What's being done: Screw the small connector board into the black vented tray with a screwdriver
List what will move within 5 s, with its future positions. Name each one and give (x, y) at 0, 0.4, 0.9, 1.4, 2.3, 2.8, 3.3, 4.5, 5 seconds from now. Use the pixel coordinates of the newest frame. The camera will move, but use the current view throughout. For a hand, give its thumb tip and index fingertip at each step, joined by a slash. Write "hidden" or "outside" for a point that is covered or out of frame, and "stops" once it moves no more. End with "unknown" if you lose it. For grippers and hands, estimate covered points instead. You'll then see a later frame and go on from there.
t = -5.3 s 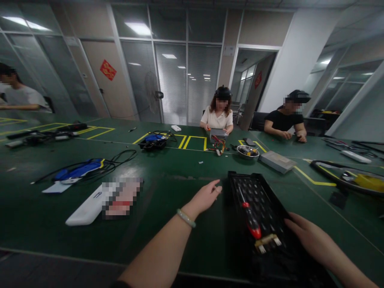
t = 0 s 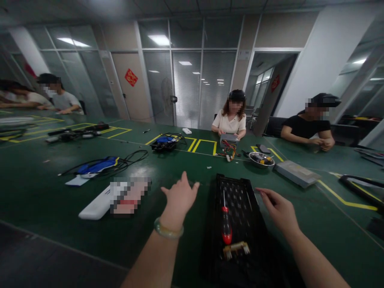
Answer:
red and black screwdriver: (226, 221) (226, 221) (229, 225) (227, 204) (228, 199) stops
small yellow connector board: (236, 250) (236, 250) (233, 250) (234, 224) (233, 222) (236, 214) stops
left hand: (198, 182)/(185, 174) (195, 186)/(194, 186) (234, 217)/(224, 212) (232, 204)/(224, 202) (223, 197)/(222, 193) (219, 194)/(219, 190) stops
right hand: (260, 196)/(256, 191) (252, 202)/(246, 200) (245, 267)/(239, 244) (242, 228)/(243, 226) (235, 218)/(239, 218) (237, 221)/(238, 216) (258, 261)/(250, 253) (248, 226)/(252, 221) (240, 218)/(239, 213)

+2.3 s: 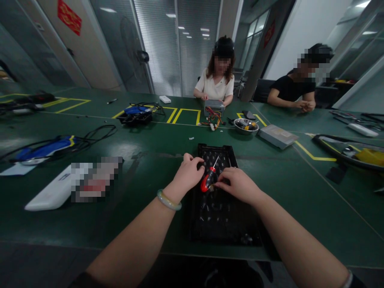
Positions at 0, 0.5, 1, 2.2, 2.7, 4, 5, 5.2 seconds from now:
small yellow connector board: (215, 187) (217, 181) (216, 181) (217, 181) (216, 180) (221, 173) (216, 216) (212, 224)
left hand: (203, 166)/(203, 163) (200, 164)/(201, 160) (200, 162)/(201, 160) (200, 163)/(201, 160) (200, 163)/(201, 159) (223, 219)/(222, 220) (210, 189)/(212, 189) (212, 188)/(213, 187)
right hand: (215, 184)/(219, 184) (217, 188)/(217, 182) (234, 219)/(228, 213) (228, 189)/(231, 185) (221, 184)/(219, 180) (227, 178)/(227, 173) (226, 221)/(219, 212) (224, 227)/(217, 221)

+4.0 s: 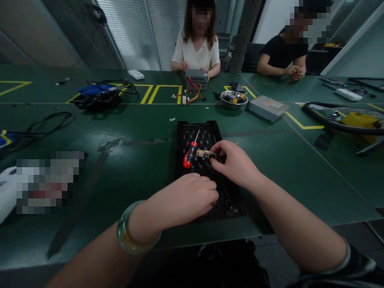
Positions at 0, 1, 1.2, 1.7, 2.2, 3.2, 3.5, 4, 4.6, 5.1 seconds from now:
small yellow connector board: (207, 154) (201, 203) (198, 212) (197, 212) (194, 213) (220, 152) (207, 182) (209, 171) (214, 159) (194, 209)
left hand: (211, 205)/(209, 206) (194, 174)/(197, 174) (196, 173)/(199, 172) (196, 173)/(199, 171) (196, 173)/(200, 171) (211, 206)/(218, 206) (195, 177)/(198, 178) (204, 192)/(205, 193) (229, 214)/(228, 211) (188, 161)/(191, 158)
right hand: (213, 159)/(212, 154) (213, 208)/(203, 200) (212, 214)/(203, 210) (208, 213)/(203, 213) (203, 210)/(204, 213) (221, 149)/(222, 150) (208, 179)/(210, 180) (214, 168)/(215, 169) (218, 156)/(218, 157) (209, 203)/(206, 206)

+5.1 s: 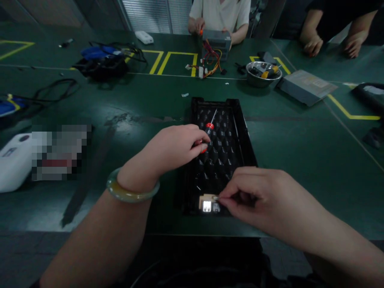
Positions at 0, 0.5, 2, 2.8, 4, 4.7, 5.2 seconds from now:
red and black screwdriver: (208, 134) (208, 134) (206, 135) (212, 125) (293, 144) (244, 158) (225, 181)
left hand: (205, 146)/(207, 142) (207, 146)/(208, 142) (207, 155)/(212, 134) (211, 134)/(217, 112) (203, 172)/(199, 174) (202, 178)/(196, 182) (202, 178)/(196, 180)
right hand: (229, 199)/(227, 202) (221, 201)/(221, 205) (232, 171)/(235, 162) (234, 149)/(237, 113) (261, 143)/(264, 118) (232, 168)/(226, 149) (231, 181)/(211, 177)

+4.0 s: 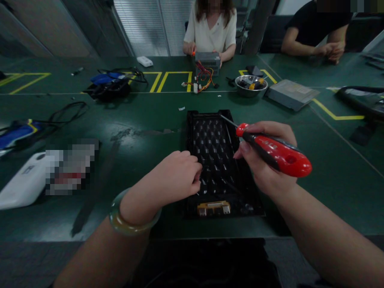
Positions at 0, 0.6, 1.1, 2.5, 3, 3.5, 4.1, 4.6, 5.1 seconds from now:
red and black screwdriver: (267, 147) (232, 162) (219, 185) hidden hidden hidden (278, 147) (272, 151) (278, 155)
tiny screw: hidden hidden hidden (234, 156) (232, 159) (228, 156) (200, 195) (199, 204) (200, 204)
left hand: (199, 178)/(195, 179) (198, 183)/(193, 187) (198, 183)/(193, 185) (231, 159)/(235, 156) (229, 159)/(233, 158) (226, 157)/(227, 155) (195, 196)/(197, 195) (196, 204)/(197, 204) (199, 202)/(198, 204)
right hand: (241, 149)/(240, 128) (222, 171)/(215, 155) (224, 185)/(205, 181) unknown

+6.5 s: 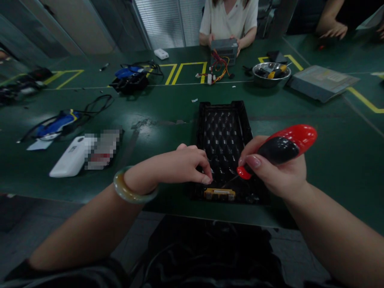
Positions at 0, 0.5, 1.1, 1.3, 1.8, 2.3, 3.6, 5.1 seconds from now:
red and black screwdriver: (273, 153) (281, 148) (286, 145) (286, 146) (295, 144) (292, 146) (293, 146) (298, 146)
left hand: (211, 183)/(210, 183) (222, 194)/(215, 192) (220, 186)/(212, 191) (222, 188)/(212, 188) (220, 187)/(210, 187) (224, 184)/(213, 178) (218, 185)/(211, 187) (218, 189)/(208, 192)
right hand: (242, 163)/(243, 165) (250, 153)/(248, 160) (255, 146)/(251, 157) (254, 149)/(250, 159) (263, 144)/(255, 156) stops

